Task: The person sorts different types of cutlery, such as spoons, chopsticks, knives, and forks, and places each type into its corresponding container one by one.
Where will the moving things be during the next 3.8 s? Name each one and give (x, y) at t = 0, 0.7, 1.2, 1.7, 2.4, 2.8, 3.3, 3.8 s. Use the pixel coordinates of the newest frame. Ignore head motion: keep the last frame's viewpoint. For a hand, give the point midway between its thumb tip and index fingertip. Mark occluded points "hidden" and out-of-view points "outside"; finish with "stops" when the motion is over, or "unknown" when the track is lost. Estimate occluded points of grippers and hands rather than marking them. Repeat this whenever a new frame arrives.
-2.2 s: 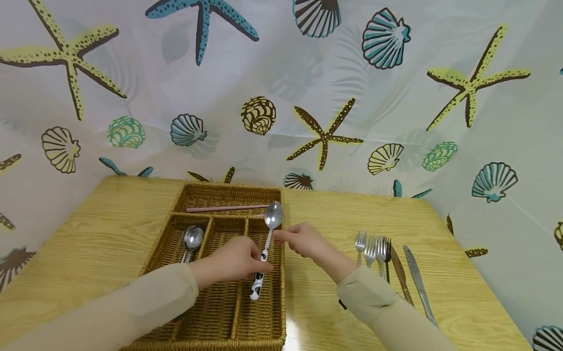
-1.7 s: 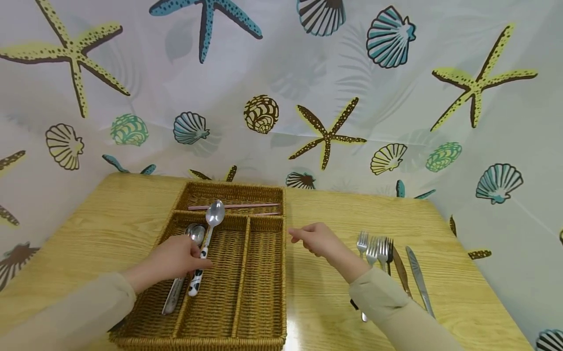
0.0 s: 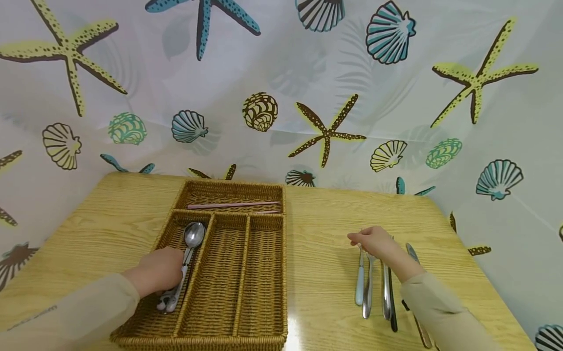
spoon with black-and-white handle: (184, 264) (187, 253) stops
fork with light blue handle: (361, 268) (360, 267) (355, 261) (340, 258) (320, 255) (306, 255) (285, 257) (271, 261)
left hand: (184, 271) (209, 245) (233, 248) (253, 254) (263, 258) (269, 260) (278, 264) (273, 266)
right hand: (347, 237) (364, 257) (353, 255) (337, 250) (321, 249) (306, 248) (287, 248) (275, 251)

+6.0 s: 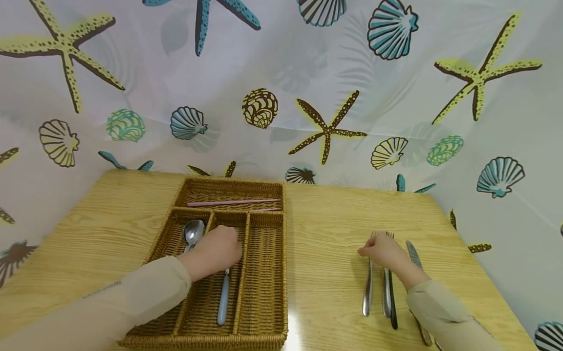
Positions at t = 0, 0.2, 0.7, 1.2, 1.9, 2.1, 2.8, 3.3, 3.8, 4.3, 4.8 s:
silver fork: (369, 274) (369, 273) (364, 273) (354, 266) (329, 261) (325, 260) (305, 259) (287, 259) (272, 260) (239, 253) (226, 267)
right hand: (360, 251) (369, 258) (366, 259) (350, 252) (330, 248) (327, 245) (307, 243) (289, 243) (280, 243) (279, 237) (281, 236)

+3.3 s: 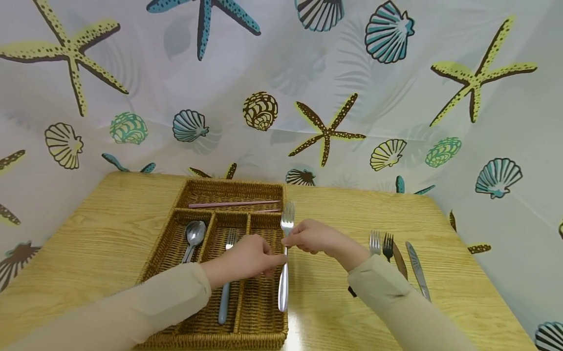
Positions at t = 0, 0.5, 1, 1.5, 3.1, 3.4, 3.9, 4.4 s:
silver fork: (286, 256) (271, 258) (240, 252) (227, 266) hidden (235, 279) stops
silver fork: (376, 248) (376, 248) (376, 248) (376, 248) (376, 248) (376, 248) (379, 271) (372, 268)
left hand: (280, 262) (273, 261) (251, 253) (234, 262) unknown
right hand: (289, 243) (280, 243) (279, 237) (281, 237) (317, 234) (356, 239) (378, 258) (370, 258)

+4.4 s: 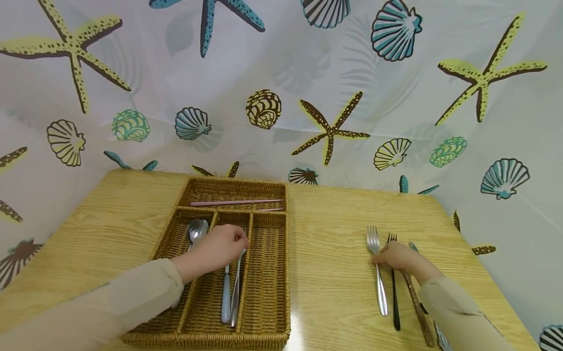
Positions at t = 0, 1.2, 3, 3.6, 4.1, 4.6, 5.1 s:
silver fork: (377, 270) (335, 252) (241, 254) (237, 267) (236, 278) stops
left hand: (252, 240) (264, 245) (243, 255) (240, 265) (236, 275) (236, 269) (242, 251)
right hand: (373, 258) (332, 238) (290, 233) (295, 233) (309, 229) (337, 230) (385, 256)

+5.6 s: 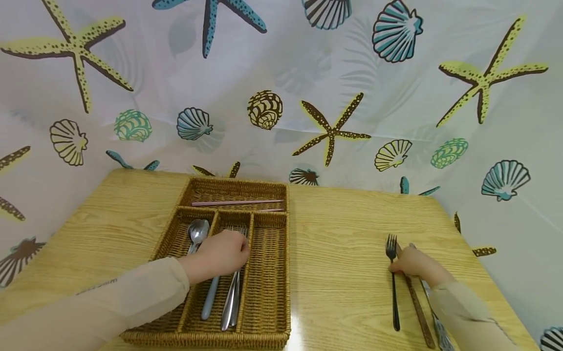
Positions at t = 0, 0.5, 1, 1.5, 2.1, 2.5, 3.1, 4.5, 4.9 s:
black fork: (393, 281) (382, 270) (360, 264) (336, 258) (308, 256) (289, 256) (266, 258) (239, 277) (239, 283)
left hand: (245, 250) (248, 252) (256, 250) (260, 253) (267, 254) (280, 259) (267, 265) (237, 278) (239, 269)
right hand: (391, 266) (383, 256) (362, 248) (340, 242) (314, 238) (295, 237) (281, 240) (302, 242) (344, 237)

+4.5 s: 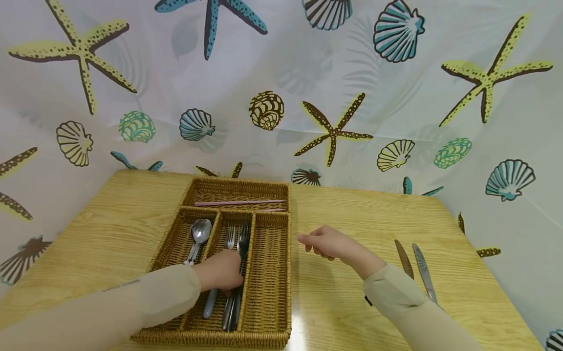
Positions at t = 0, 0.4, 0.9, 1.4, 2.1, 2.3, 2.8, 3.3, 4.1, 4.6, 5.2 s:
copper-colored table knife: (409, 273) (409, 273) (414, 292) (413, 292) (394, 287) (382, 281) (362, 275) (337, 270) (300, 265) (283, 259) (267, 280)
left hand: (239, 278) (241, 269) (254, 252) (254, 254) (266, 254) (269, 253) (274, 257) (279, 259) (298, 266) (284, 267) (273, 272)
right hand: (304, 242) (346, 237) (400, 258) (405, 250) (383, 256) (376, 251) (358, 243) (335, 236) (303, 229) (292, 227) (300, 223)

